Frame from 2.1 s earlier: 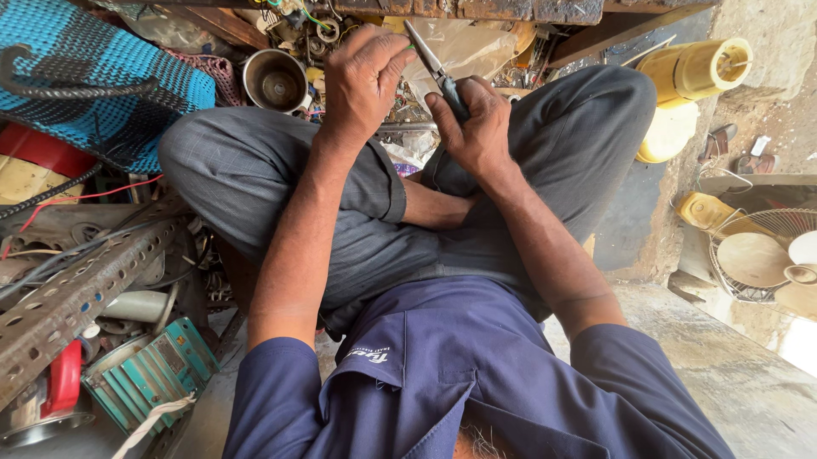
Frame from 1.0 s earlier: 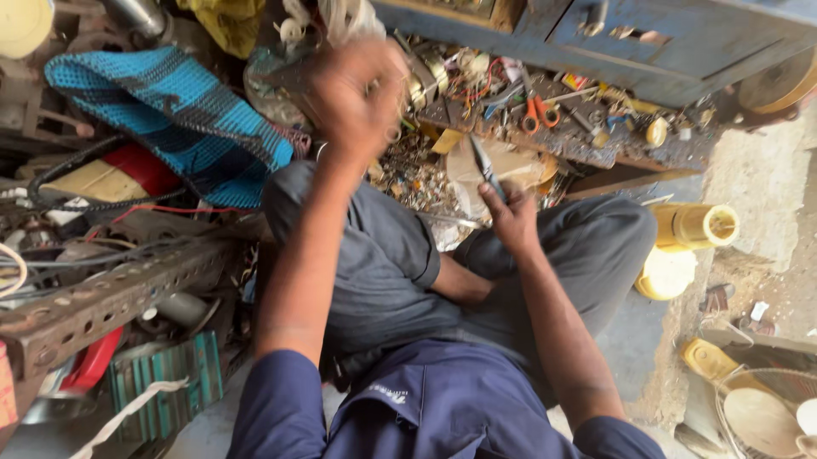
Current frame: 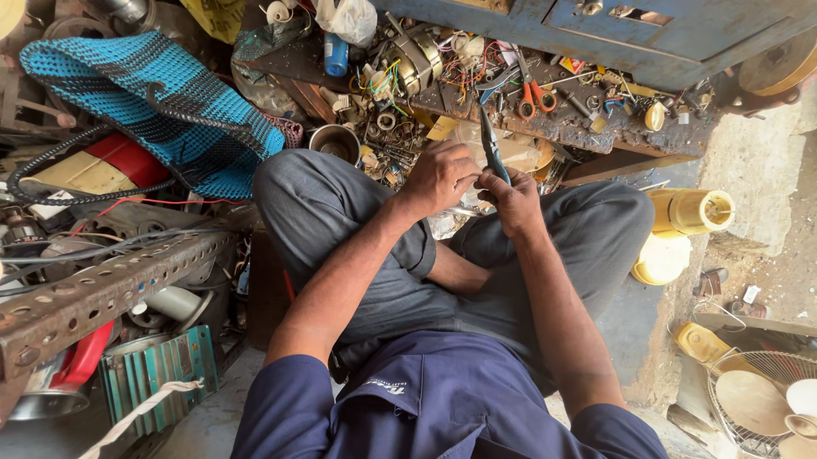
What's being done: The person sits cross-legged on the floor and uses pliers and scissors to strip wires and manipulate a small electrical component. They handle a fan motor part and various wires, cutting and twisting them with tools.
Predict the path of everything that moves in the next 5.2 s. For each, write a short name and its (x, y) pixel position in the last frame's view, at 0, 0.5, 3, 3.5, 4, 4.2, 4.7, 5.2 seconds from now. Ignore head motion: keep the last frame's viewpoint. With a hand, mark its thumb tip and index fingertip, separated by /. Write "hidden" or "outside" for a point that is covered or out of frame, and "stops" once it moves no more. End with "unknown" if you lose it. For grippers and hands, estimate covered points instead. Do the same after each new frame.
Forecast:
blue-handled long-nose pliers: (490, 145) (499, 144) (519, 193) hidden hidden hidden (598, 74) (598, 74)
right hand: (486, 176)/(482, 177) (487, 174)/(486, 176) (536, 172)/(529, 183) unknown

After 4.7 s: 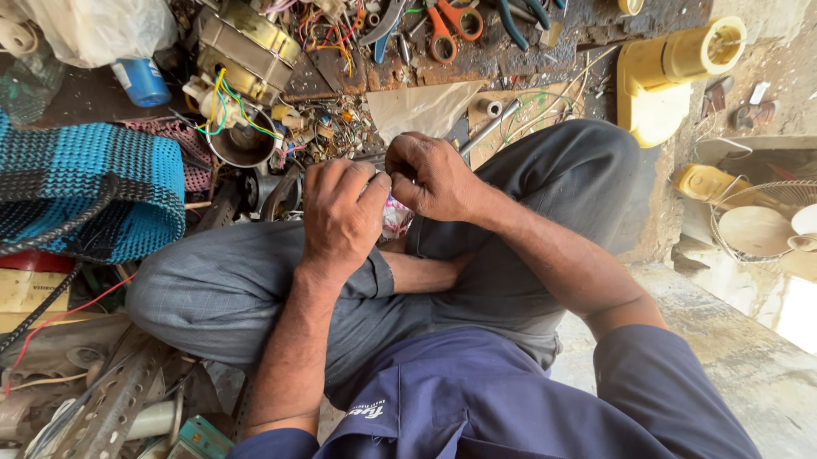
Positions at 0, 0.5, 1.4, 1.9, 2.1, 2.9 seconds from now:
left hand: (386, 189)/(387, 175) (372, 186)/(376, 169) (373, 184)/(367, 177) (378, 181)/(379, 176) (377, 176)/(377, 172) (376, 174)/(374, 171)

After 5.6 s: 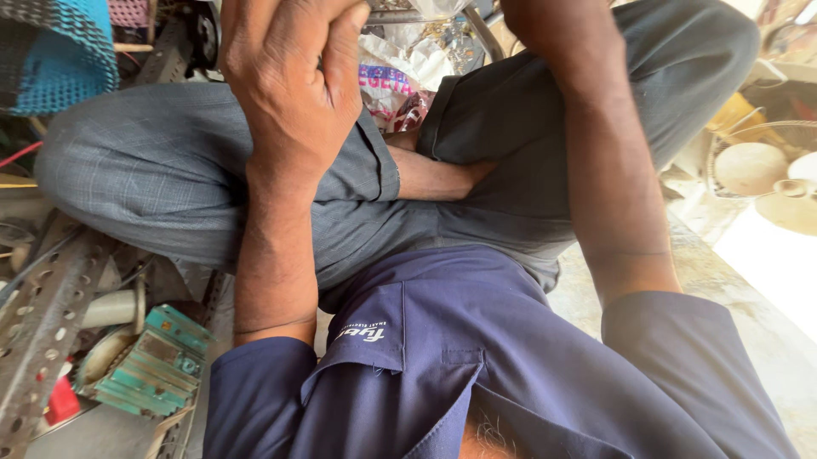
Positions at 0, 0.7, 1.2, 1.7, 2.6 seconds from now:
small component with green wire: hidden hidden (377, 27) (417, 18) (427, 29)
left hand: (355, 3)/outside outside/(328, 15) (376, 37)/(363, 16) (419, 36)/(414, 3) (423, 31)/(421, 18)

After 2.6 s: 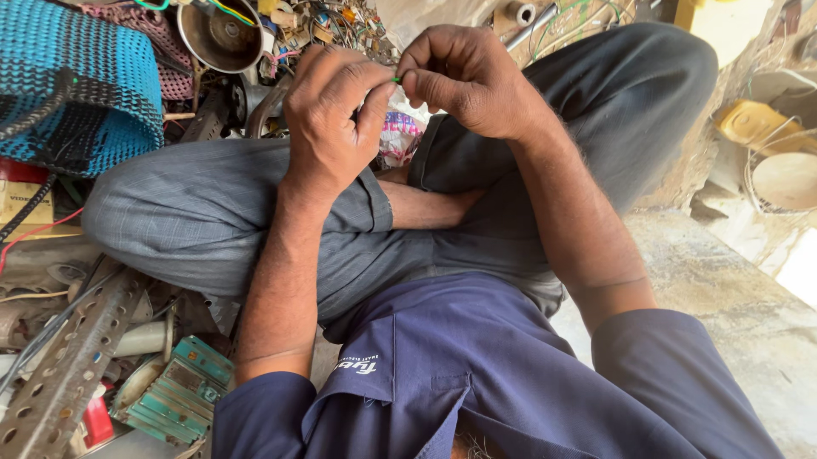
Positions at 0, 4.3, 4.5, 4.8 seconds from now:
small component with green wire: (397, 80) (367, 67) (320, 43) (333, 71)
short red wire: hidden hidden outside (332, 49)
left hand: (393, 82)/(387, 72) (366, 65)/(360, 59) (326, 54)/(311, 38) (332, 73)/(322, 67)

